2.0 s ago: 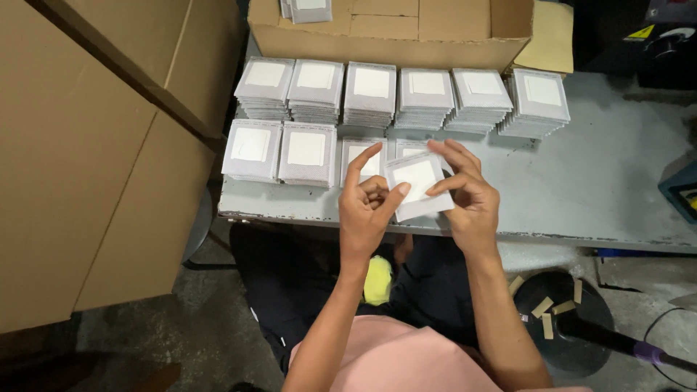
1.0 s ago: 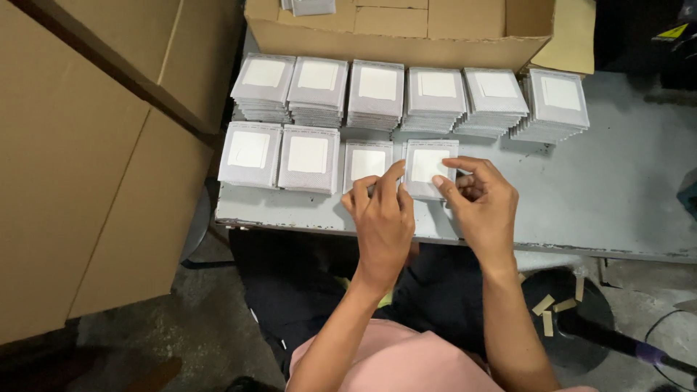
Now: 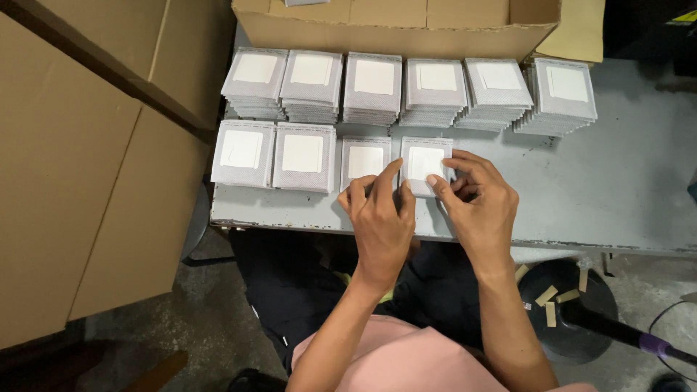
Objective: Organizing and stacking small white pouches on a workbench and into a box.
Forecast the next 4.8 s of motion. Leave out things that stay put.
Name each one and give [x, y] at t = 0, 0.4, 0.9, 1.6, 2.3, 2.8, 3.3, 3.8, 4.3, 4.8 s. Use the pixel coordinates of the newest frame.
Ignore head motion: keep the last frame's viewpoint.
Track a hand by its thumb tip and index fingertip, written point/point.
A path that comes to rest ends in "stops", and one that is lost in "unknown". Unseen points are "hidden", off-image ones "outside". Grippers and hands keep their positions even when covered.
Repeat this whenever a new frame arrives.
small white pouch: outside outside outside outside outside outside outside outside [426, 204] [422, 208]
left hand: [402, 181]/[401, 163] [400, 183]/[396, 157] [371, 193]/[380, 177] [387, 200]/[396, 190] outside outside outside outside [408, 167]/[416, 194] [409, 175]/[412, 194]
right hand: [432, 176]/[446, 164] [437, 172]/[452, 160] [421, 200]/[438, 157] [460, 181]/[468, 155] [397, 1]/outside outside outside outside [458, 164]/[445, 177] [427, 185]/[432, 182]

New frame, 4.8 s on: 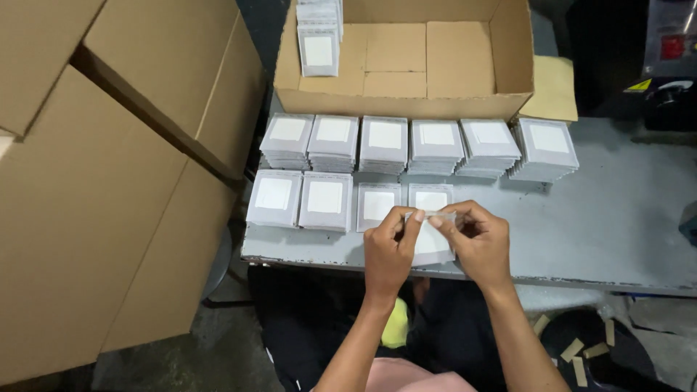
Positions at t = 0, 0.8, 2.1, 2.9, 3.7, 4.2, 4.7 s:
small white pouch: [430, 238] [430, 237] [438, 198] [434, 228] [425, 233] [426, 232] [439, 221]
left hand: [417, 210]/[421, 226] [413, 209]/[421, 229] [416, 216]/[425, 208] [419, 222]/[416, 207] [417, 212]/[419, 215] [415, 209]/[420, 219] [430, 221]/[421, 212]
right hand: [434, 220]/[439, 217] [452, 208]/[446, 212] [455, 213]/[451, 201] [459, 214]/[449, 221] [433, 226]/[431, 216] [438, 224]/[435, 215] [457, 204]/[459, 198]

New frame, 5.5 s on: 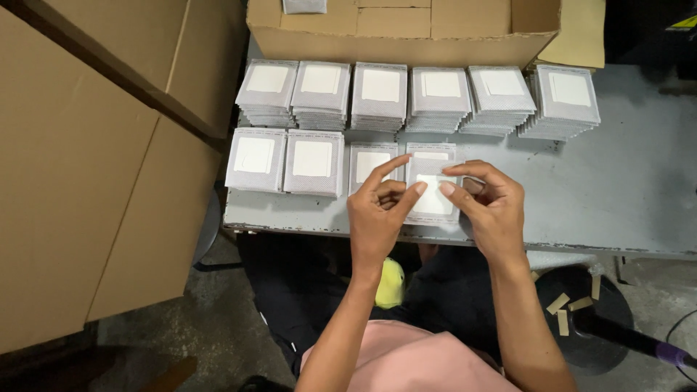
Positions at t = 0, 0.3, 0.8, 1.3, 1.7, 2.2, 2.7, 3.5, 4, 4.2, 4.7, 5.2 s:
small white pouch: [433, 193] [438, 183] [449, 180] [458, 179] [449, 180] [445, 183] [455, 181] [412, 169] [369, 173] stops
left hand: [423, 185]/[408, 160] [433, 194]/[405, 153] [412, 179]/[393, 154] [444, 209]/[411, 152] [438, 196]/[423, 200] [435, 198]/[417, 212] [438, 195]/[422, 198] [377, 218]/[376, 217] [355, 225]/[355, 221] [354, 224]/[353, 219] [355, 221]/[354, 219] [309, 166]/[304, 154]
right hand: [442, 183]/[447, 170] [445, 183]/[461, 148] [455, 183]/[462, 157] [461, 184]/[463, 159] [442, 194]/[462, 181] [466, 175]/[464, 175] [459, 179]/[479, 144] [422, 174]/[422, 156] [386, 168]/[393, 150] [371, 200]/[360, 173] [366, 200]/[362, 180] [443, 113]/[443, 80]

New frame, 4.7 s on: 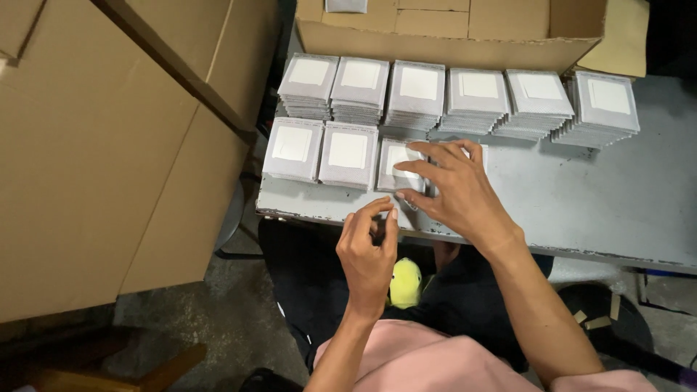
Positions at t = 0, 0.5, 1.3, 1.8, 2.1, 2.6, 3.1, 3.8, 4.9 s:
small white pouch: [346, 4] [346, 4] [346, 4] outside outside [449, 95] [480, 177] [472, 182] [479, 160]
left hand: [391, 209]/[390, 207] [364, 146]/[359, 135] outside outside outside [441, 72]/[425, 94] [471, 143]/[475, 165] [448, 161]/[452, 170] [472, 183]/[449, 154]
right hand: [401, 190]/[399, 171] [489, 107]/[492, 75] outside outside outside [472, 83]/[477, 65] [514, 149]/[496, 158] [468, 180]/[477, 180] [487, 179]/[502, 157]

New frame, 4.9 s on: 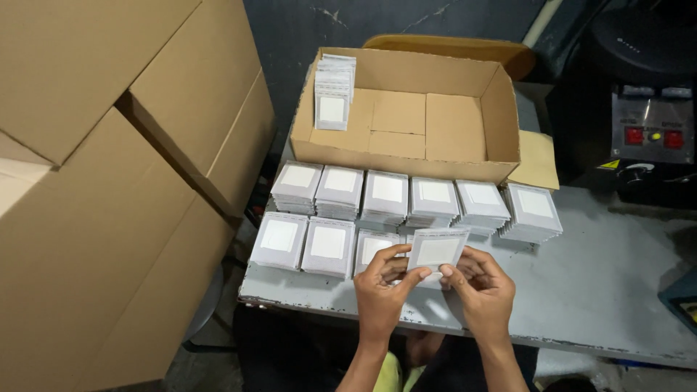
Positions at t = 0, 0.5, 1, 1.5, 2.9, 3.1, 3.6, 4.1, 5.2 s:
small white pouch: [437, 252] [436, 254] [436, 247] [437, 265] [433, 276] [433, 271] [427, 278] [428, 277] [450, 264]
left hand: [431, 272]/[411, 246] [430, 269]/[417, 252] [414, 260]/[413, 247] [417, 263]/[413, 278] [418, 263]/[403, 237] [417, 259]/[403, 236] [417, 255]/[420, 263] [414, 254]/[416, 268] [404, 249]/[413, 247]
right hand: [445, 268]/[456, 249] [439, 270]/[452, 249] [453, 263]/[457, 245] [459, 263]/[461, 277] [447, 272]/[440, 280] [447, 274]/[442, 263] [429, 276]/[430, 257] [433, 274]/[434, 254] [449, 266]/[463, 236]

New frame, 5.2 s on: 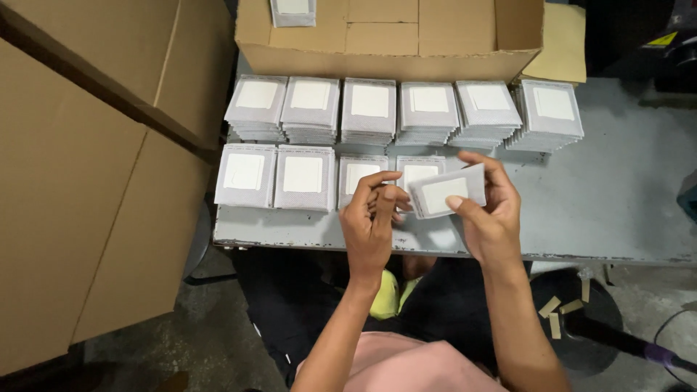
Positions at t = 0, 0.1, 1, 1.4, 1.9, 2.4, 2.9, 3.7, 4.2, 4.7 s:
small white pouch: [446, 193] [449, 193] [442, 184] [439, 187] [442, 201] [436, 192] [447, 175] [359, 192] [354, 194] [350, 195]
left hand: [389, 183]/[401, 177] [392, 183]/[403, 177] [435, 209]/[413, 194] [424, 201]/[415, 200] [426, 213]/[420, 210] [418, 208]/[412, 207] [393, 236]/[393, 233] [343, 247]/[342, 241] stops
right hand: [446, 195]/[464, 157] [446, 196]/[454, 179] [440, 193]/[453, 171] [443, 185]/[455, 165] [478, 174]/[467, 178] [442, 188]/[447, 180] [458, 179]/[458, 168] [375, 194]/[385, 169] [377, 197]/[381, 177] [350, 217]/[344, 191]

